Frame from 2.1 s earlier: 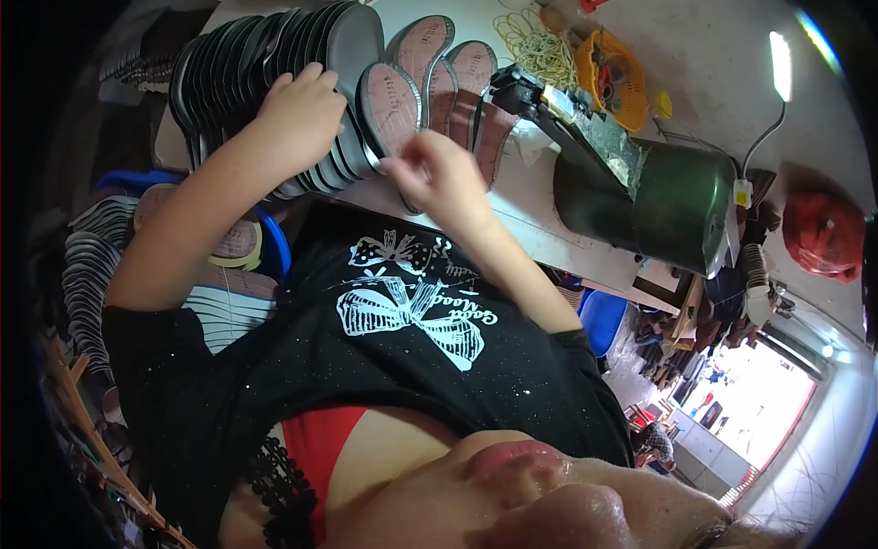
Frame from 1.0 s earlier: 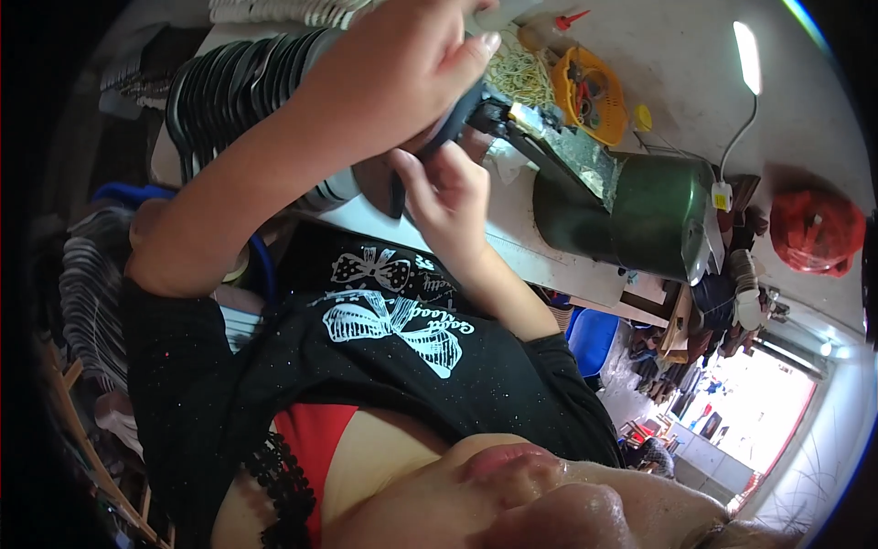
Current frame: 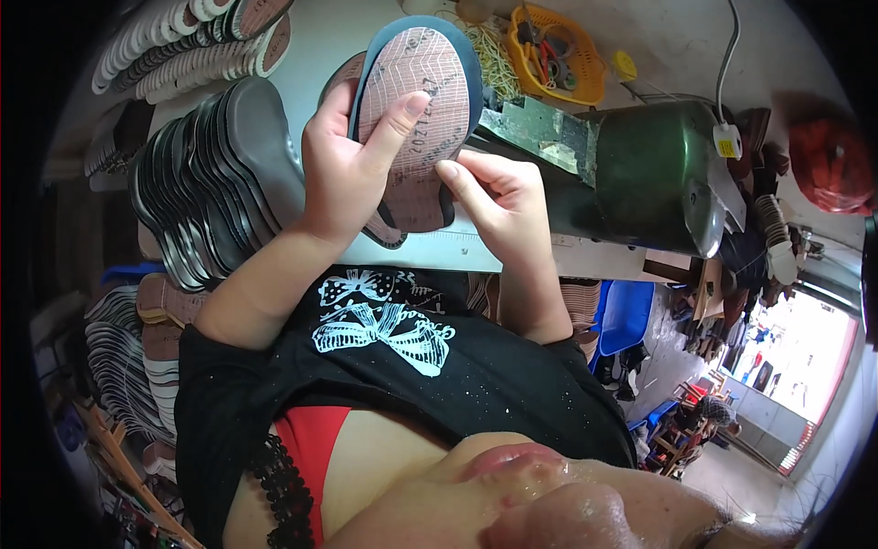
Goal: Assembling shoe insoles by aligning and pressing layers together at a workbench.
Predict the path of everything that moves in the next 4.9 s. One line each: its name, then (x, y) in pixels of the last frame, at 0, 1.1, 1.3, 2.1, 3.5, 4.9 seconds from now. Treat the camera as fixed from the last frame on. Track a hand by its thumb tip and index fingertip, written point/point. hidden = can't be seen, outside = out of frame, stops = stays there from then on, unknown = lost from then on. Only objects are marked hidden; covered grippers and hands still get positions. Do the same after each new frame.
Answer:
pink insole with gray backing: (416, 137) (400, 154) (408, 145) (423, 103) (371, 98) (431, 163)
left hand: (421, 101)/(408, 96) (367, 80)/(369, 80) (391, 65)/(389, 64) (442, 44)/(418, 7) (419, 102)/(383, 87) (437, 91)/(373, 117)
right hand: (443, 173)/(440, 167) (419, 143)/(414, 154) (440, 135)/(427, 146) (440, 135)/(413, 138) (457, 116)/(408, 119) (437, 208)/(420, 211)

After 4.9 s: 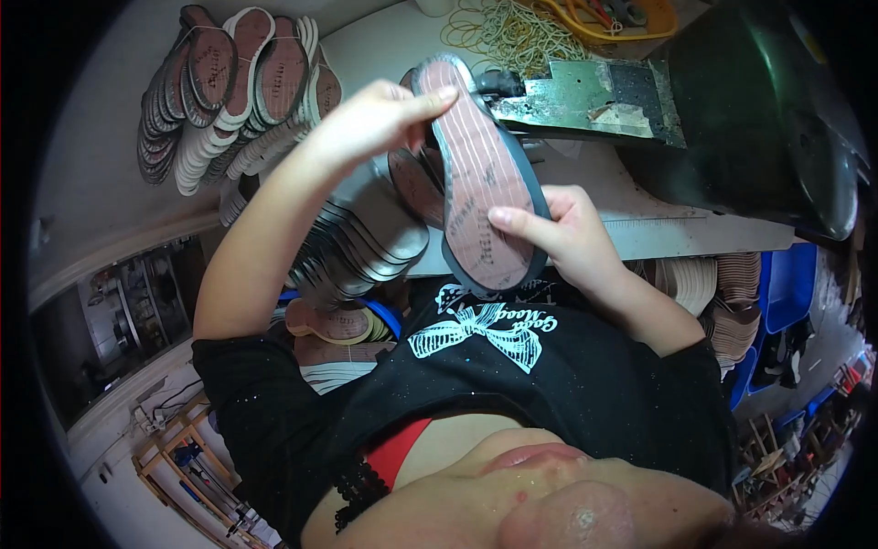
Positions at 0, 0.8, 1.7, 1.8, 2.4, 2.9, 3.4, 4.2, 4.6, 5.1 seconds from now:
pink insole with gray backing: (483, 172) (447, 122) (405, 155) (415, 178) (461, 173) (465, 141) (399, 192) (426, 304) (410, 175) (377, 160)
pink insole with gray backing: (377, 213) (377, 213) (377, 213) (377, 213) (377, 213) (377, 213) (377, 213) (377, 213) (377, 213) (351, 196)
left hand: (459, 97)/(416, 144) (443, 80)/(414, 23) (437, 123)/(431, 131) (448, 136)/(425, 151) (460, 149)/(438, 172) (456, 102)/(434, 133) (382, 129)/(426, 147) (414, 288)/(464, 249) (382, 190)/(377, 180) (363, 200)/(354, 207)
right hand: (497, 219)/(490, 221) (462, 166)/(448, 180) (483, 120)/(460, 140) (488, 119)/(469, 141) (475, 164)/(476, 160) (519, 199)/(512, 215) (445, 162)/(425, 215) (456, 314)/(473, 329) (437, 204)/(459, 190) (452, 252)/(451, 228)

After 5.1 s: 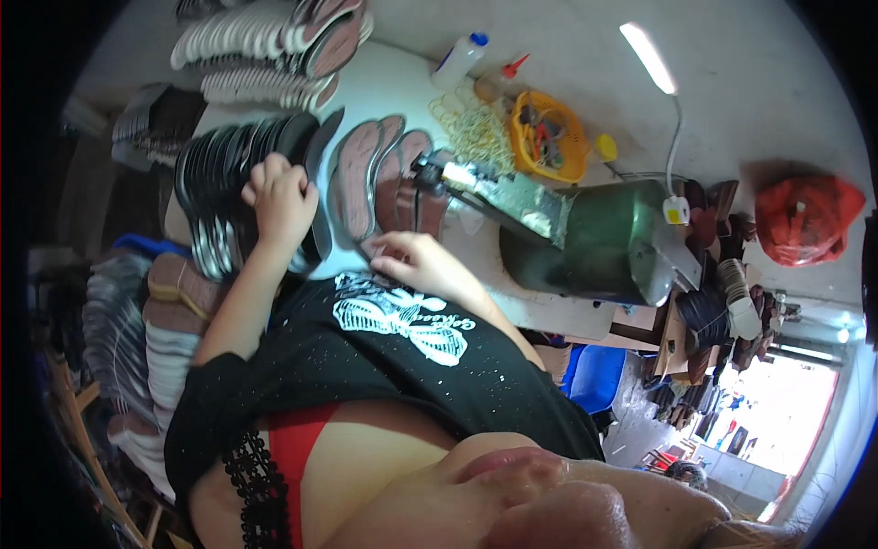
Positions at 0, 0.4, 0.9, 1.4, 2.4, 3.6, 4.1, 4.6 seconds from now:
pink insole with gray backing: (321, 178) (408, 151) (445, 204) (433, 184) (446, 195) (435, 163) (410, 162) (385, 204)
left hand: (308, 189)/(298, 190) (395, 138)/(374, 130) (445, 146)/(453, 138) (454, 176)/(428, 140) (449, 150)/(425, 137) (442, 168)/(439, 153) (439, 165)/(421, 152) (444, 175)/(416, 180)
right hand: (378, 265)/(376, 248) (401, 212)/(428, 140) (470, 189)/(447, 165) (439, 195)/(435, 190) (468, 205)/(460, 205) (464, 189)/(434, 186) (471, 182)/(439, 178) (460, 177)/(441, 173)

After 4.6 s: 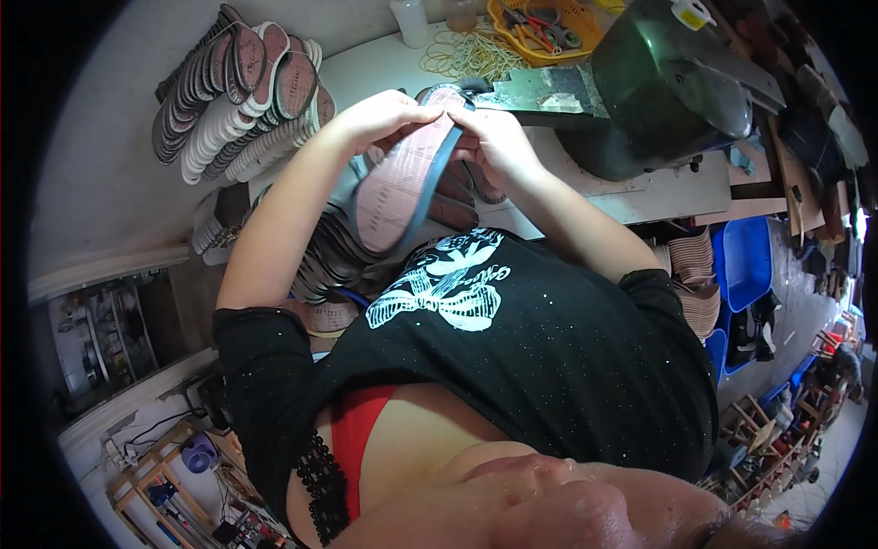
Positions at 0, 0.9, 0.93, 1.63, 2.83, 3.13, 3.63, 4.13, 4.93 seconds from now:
pink insole with gray backing: (409, 172) (435, 111) (435, 108) (428, 93) (460, 169) (456, 148) (434, 110) (387, 136) (387, 136)
pink insole with gray backing: (335, 188) (335, 188) (335, 188) (335, 188) (335, 188) (335, 188) (335, 188) (341, 189) (347, 154)
left hand: (444, 116)/(425, 136) (442, 100)/(433, 98) (442, 106)/(436, 97) (434, 96)/(438, 89) (438, 120)/(423, 149) (434, 124)/(412, 147) (425, 87)/(407, 111) (314, 163)/(297, 158) (305, 127)/(289, 117)
right hand: (456, 109)/(442, 117) (443, 142)/(432, 144) (444, 141)/(433, 142) (445, 125)/(433, 148) (454, 154)/(456, 159) (452, 149)/(452, 164) (458, 149)/(451, 174) (401, 227)/(434, 214) (361, 203)/(364, 183)

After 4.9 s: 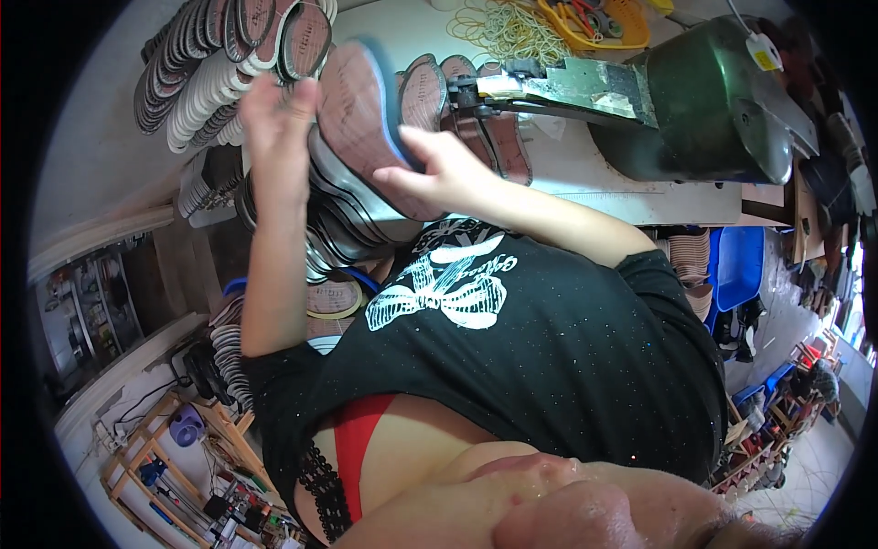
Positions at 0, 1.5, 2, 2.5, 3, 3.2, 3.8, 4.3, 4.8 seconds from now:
pink insole with gray backing: (373, 130) (469, 121) (491, 114) (468, 85) (443, 82) (427, 85) (421, 120) (492, 175) (519, 131)
left hand: (320, 93)/(298, 78) (440, 70)/(439, 61) (460, 49)/(456, 52) (453, 27)/(422, 23) (464, 77)/(447, 66) (466, 80)/(438, 75) (464, 92)/(427, 105) (495, 96)/(470, 131) (493, 69)/(450, 108)
right hand: (381, 185)/(383, 160) (480, 113)/(490, 129) (525, 133)/(517, 139) (491, 116)/(469, 130) (495, 96)/(463, 121) (500, 94)/(469, 121) (499, 89)/(476, 108) (511, 98)/(500, 108) (539, 183)/(522, 178)

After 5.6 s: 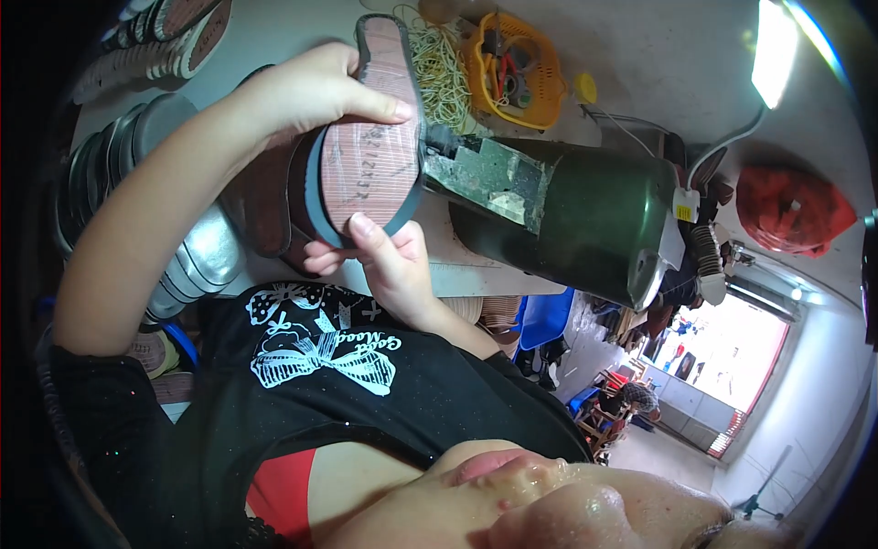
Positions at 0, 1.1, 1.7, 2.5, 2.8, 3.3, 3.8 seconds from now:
pink insole with gray backing: (373, 137) (330, 144) (316, 213) (386, 170) (368, 168) (294, 189) (262, 166)
left hand: (411, 118)/(386, 90) (362, 118)/(347, 105) (363, 165)/(317, 174) (404, 133)/(337, 141) (402, 88)/(335, 126) (268, 133)/(272, 155) (210, 266)/(216, 210)
right hand: (363, 219)/(326, 223) (422, 160)/(366, 161) (422, 155)/(377, 166) (395, 245)/(377, 250) (378, 214)/(356, 238) (316, 236)/(305, 266) (302, 236)/(309, 229)

